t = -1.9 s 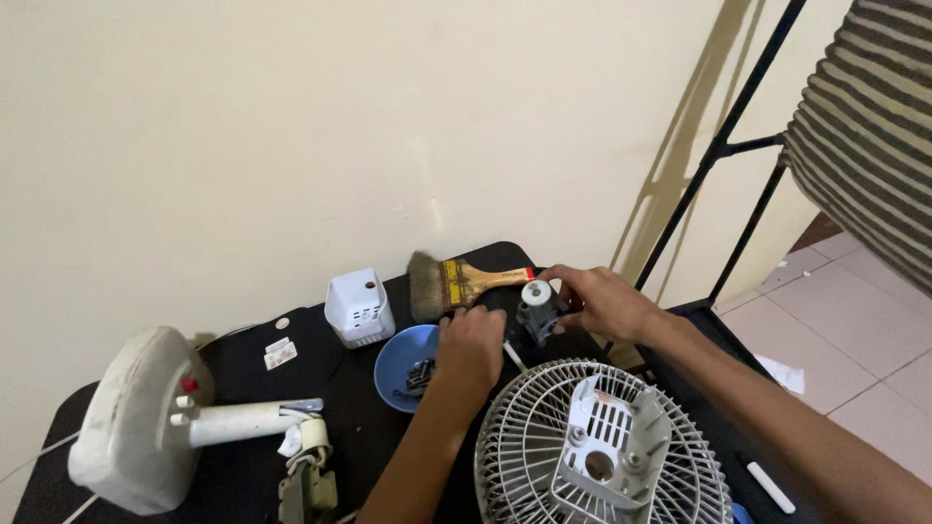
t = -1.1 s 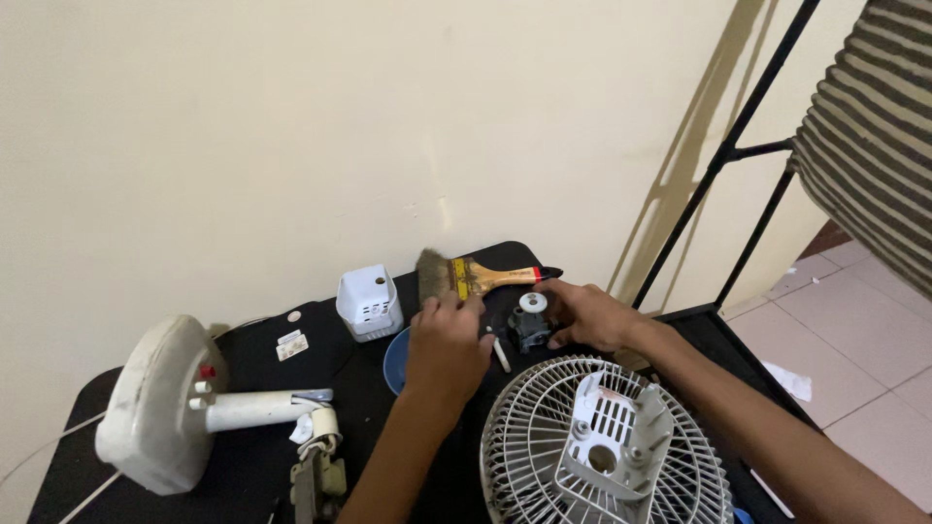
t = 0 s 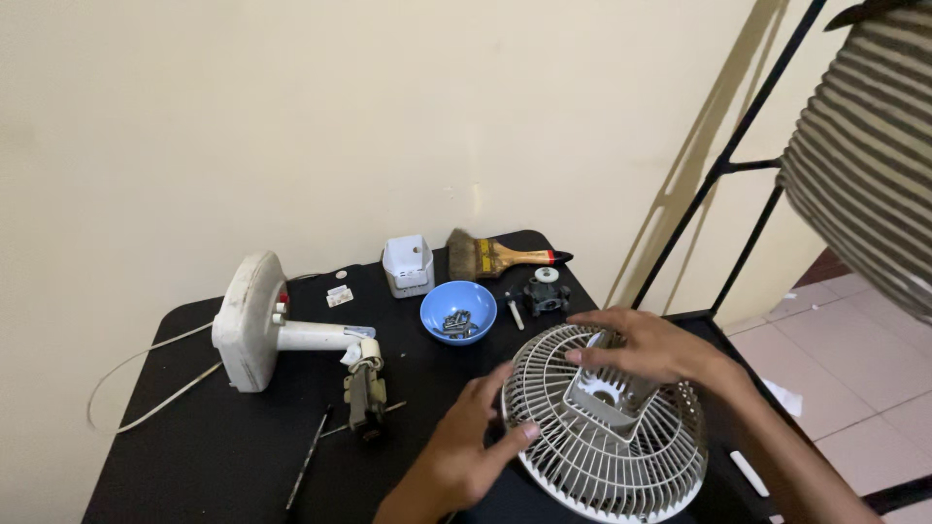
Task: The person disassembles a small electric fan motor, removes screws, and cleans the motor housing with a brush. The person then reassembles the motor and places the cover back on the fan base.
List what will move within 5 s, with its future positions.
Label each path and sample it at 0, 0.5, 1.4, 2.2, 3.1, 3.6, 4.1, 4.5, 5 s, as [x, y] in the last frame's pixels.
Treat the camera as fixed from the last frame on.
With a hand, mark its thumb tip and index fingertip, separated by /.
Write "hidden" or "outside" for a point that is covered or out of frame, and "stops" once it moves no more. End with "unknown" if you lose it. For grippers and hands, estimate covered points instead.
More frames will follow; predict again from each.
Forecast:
fan motor stator with yellow coil: [366, 393] [366, 393] [366, 393] [376, 383] [391, 383] [394, 393] [381, 405] [356, 407] [359, 408]
metal rotor with shaft: [364, 421] [364, 421] [364, 421] [373, 411] [398, 391] [399, 403] [380, 416] [360, 424] [365, 427]
left hand: [537, 427]/[512, 358] [550, 464]/[513, 388] [274, 424]/[271, 416] [255, 434]/[255, 423] [268, 439]/[266, 430] [283, 436]/[275, 424] [324, 444]/[316, 417] [326, 447]/[327, 422] [328, 443]/[329, 434]
right hand: [574, 360]/[577, 320] [575, 374]/[572, 335] [365, 401]/[388, 351] [355, 421]/[374, 353] [390, 376]/[382, 353] [398, 380]/[388, 360] [376, 393]/[382, 365] [386, 383]/[372, 367] [384, 392]/[375, 371]

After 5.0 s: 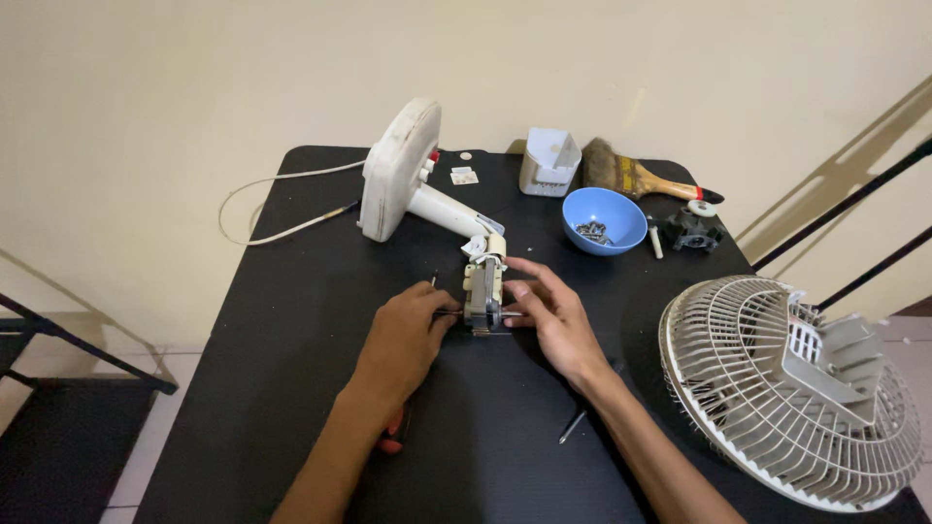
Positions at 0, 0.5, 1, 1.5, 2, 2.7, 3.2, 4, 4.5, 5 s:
metal rotor with shaft: [484, 314] [475, 314] [480, 315] [478, 318] [481, 320] [493, 317] [501, 315] [507, 312] [507, 311] [495, 303]
left hand: [454, 317]/[455, 309] [436, 317]/[440, 311] [436, 318]/[439, 313] [435, 321]/[442, 308] [472, 348]/[454, 288] [506, 340]/[505, 257] [510, 336]/[478, 256] [504, 339]/[479, 271] [507, 336]/[479, 268] [495, 323]/[472, 263]
right hand: [519, 284]/[507, 261] [508, 298]/[501, 291] [487, 335]/[494, 289] [493, 331]/[492, 302] [510, 332]/[507, 305] [513, 325]/[511, 300] [506, 327]/[511, 300] [499, 329]/[502, 307] [497, 329]/[504, 303] [487, 340]/[522, 254]

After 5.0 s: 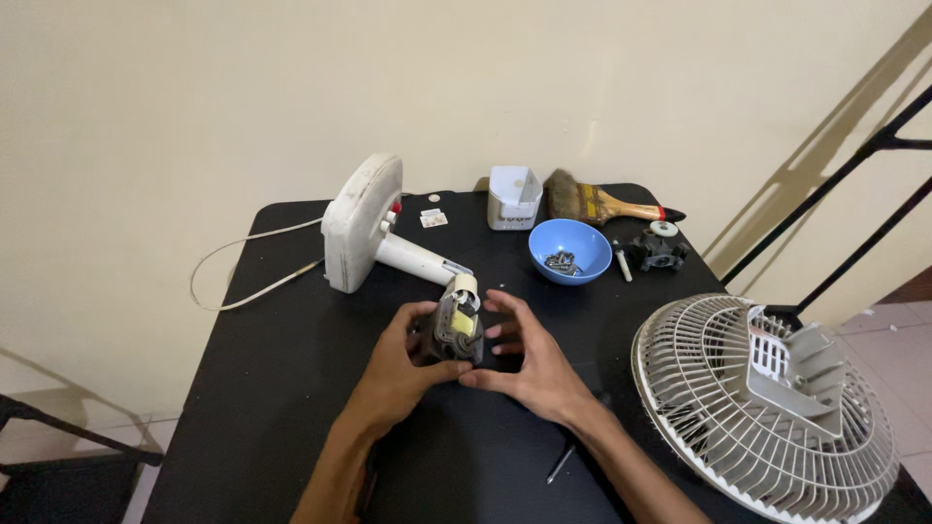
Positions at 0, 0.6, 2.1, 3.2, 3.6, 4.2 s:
fan motor stator with yellow coil: [456, 329] [446, 329] [466, 349] [468, 349] [469, 350] [480, 345]
metal rotor with shaft: [467, 347] [451, 338] [473, 372] [478, 364] stops
left hand: [469, 368]/[443, 309] [457, 364]/[439, 307] [493, 398]/[463, 301] [472, 383]/[448, 295] [483, 391]/[460, 310] [488, 377]/[462, 360]
right hand: [464, 385]/[491, 294] [457, 381]/[474, 304] [497, 306]/[482, 329] [498, 321]/[476, 332] [496, 319]/[485, 336] [502, 314]/[482, 324]

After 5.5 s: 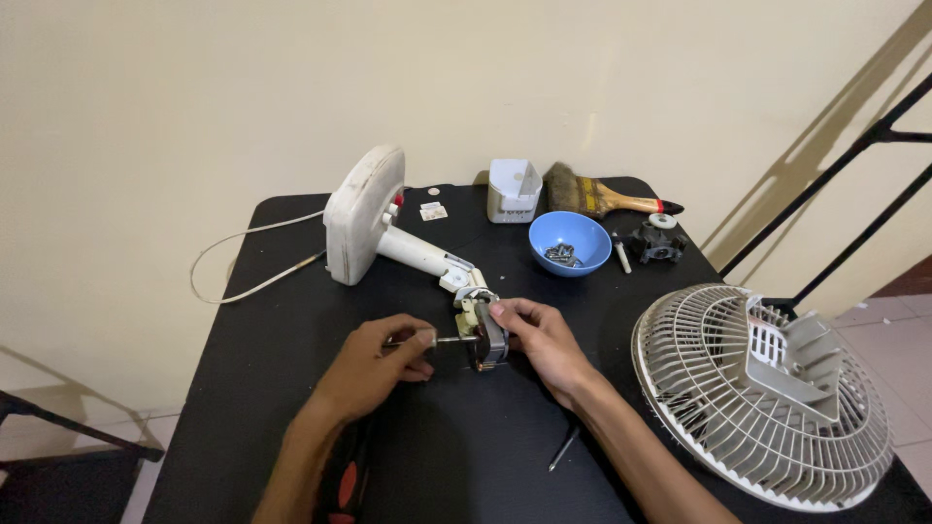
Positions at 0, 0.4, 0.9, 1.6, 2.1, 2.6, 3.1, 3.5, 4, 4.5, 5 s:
fan motor stator with yellow coil: [485, 333] [478, 335] [437, 356] stops
metal rotor with shaft: [428, 341] [419, 342] [428, 343] [450, 325] [460, 319] [464, 318] [471, 324] [501, 337] [556, 324] [660, 246] [634, 255]
left hand: [432, 334]/[440, 337] [425, 348]/[435, 328] [437, 355]/[457, 314] [447, 332]/[449, 289] [459, 332]/[451, 288] [443, 320]/[438, 295] [425, 304]/[439, 303] [453, 316]/[457, 326] [490, 316]/[491, 332] [533, 303]/[535, 292] [512, 308]/[514, 302]
right hand: [494, 303]/[479, 317] [493, 307]/[486, 312] [497, 305]/[500, 287] [473, 362]/[491, 354] [478, 357]/[497, 355] [476, 355]/[485, 354] [498, 354]/[494, 354] [543, 355]/[527, 358] [586, 337]/[572, 346] [679, 265]/[672, 278] [644, 269]/[646, 269]

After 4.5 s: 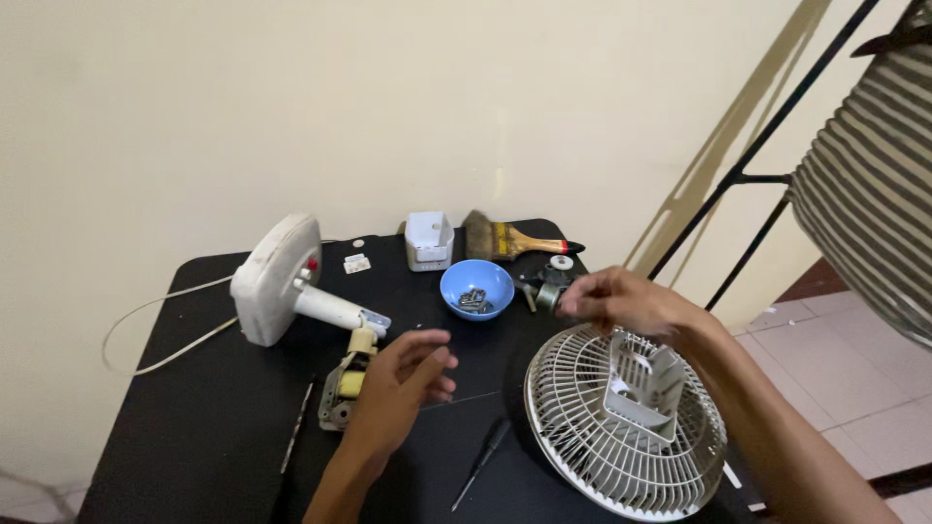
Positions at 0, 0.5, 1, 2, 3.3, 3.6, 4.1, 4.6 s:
fan motor stator with yellow coil: [344, 393] [344, 393] [340, 397] [333, 404] [385, 400] [398, 397] [409, 405] [397, 398]
metal rotor with shaft: [549, 295] [545, 296] [532, 317] [525, 329] stops
left hand: [441, 353]/[447, 341] [423, 358]/[429, 351] [408, 352]/[417, 345] [323, 351]/[331, 380] [366, 362]/[364, 348] [417, 449]/[397, 353] [423, 417]/[420, 376] [414, 443]/[409, 365]
right hand: [572, 309]/[568, 320] [557, 308]/[560, 307] [542, 330]/[561, 326] [337, 454]/[354, 337] [430, 376]/[380, 350] [443, 348]/[393, 355] [436, 344]/[394, 373] [422, 349]/[397, 374]

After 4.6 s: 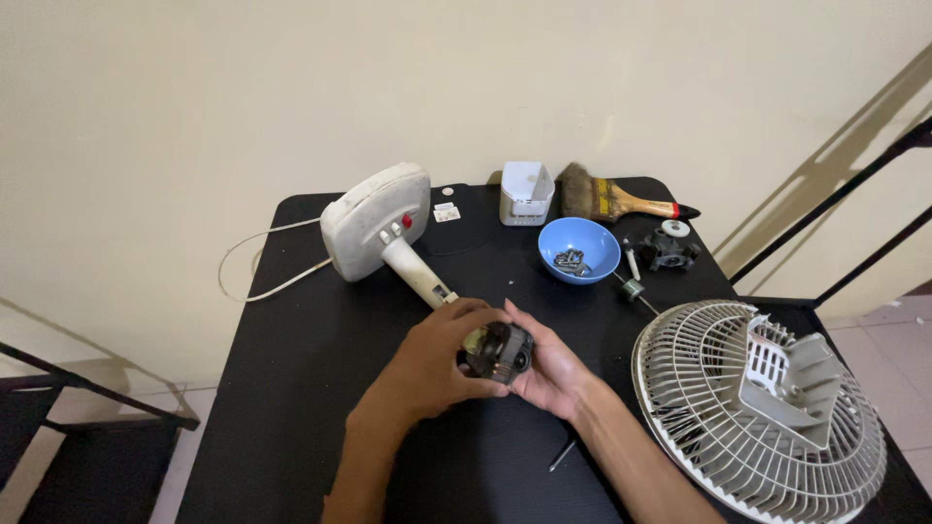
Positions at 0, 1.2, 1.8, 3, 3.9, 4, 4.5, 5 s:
fan motor stator with yellow coil: [497, 351] [482, 340] [476, 347] [476, 341] [439, 334] [442, 337] [482, 346] [500, 351]
left hand: [505, 396]/[501, 316] [479, 386]/[479, 305] [477, 346]/[461, 319] [475, 327]/[468, 324] [408, 309]/[447, 318] [416, 309]/[451, 319] [485, 336]/[473, 331] [487, 327]/[478, 331]
right hand: [512, 301]/[484, 324] [505, 304]/[476, 300] [487, 354]/[490, 291] [502, 316]/[480, 301] [482, 326]/[476, 310] [481, 327]/[477, 312] [481, 331]/[488, 309] [489, 324]/[488, 315]

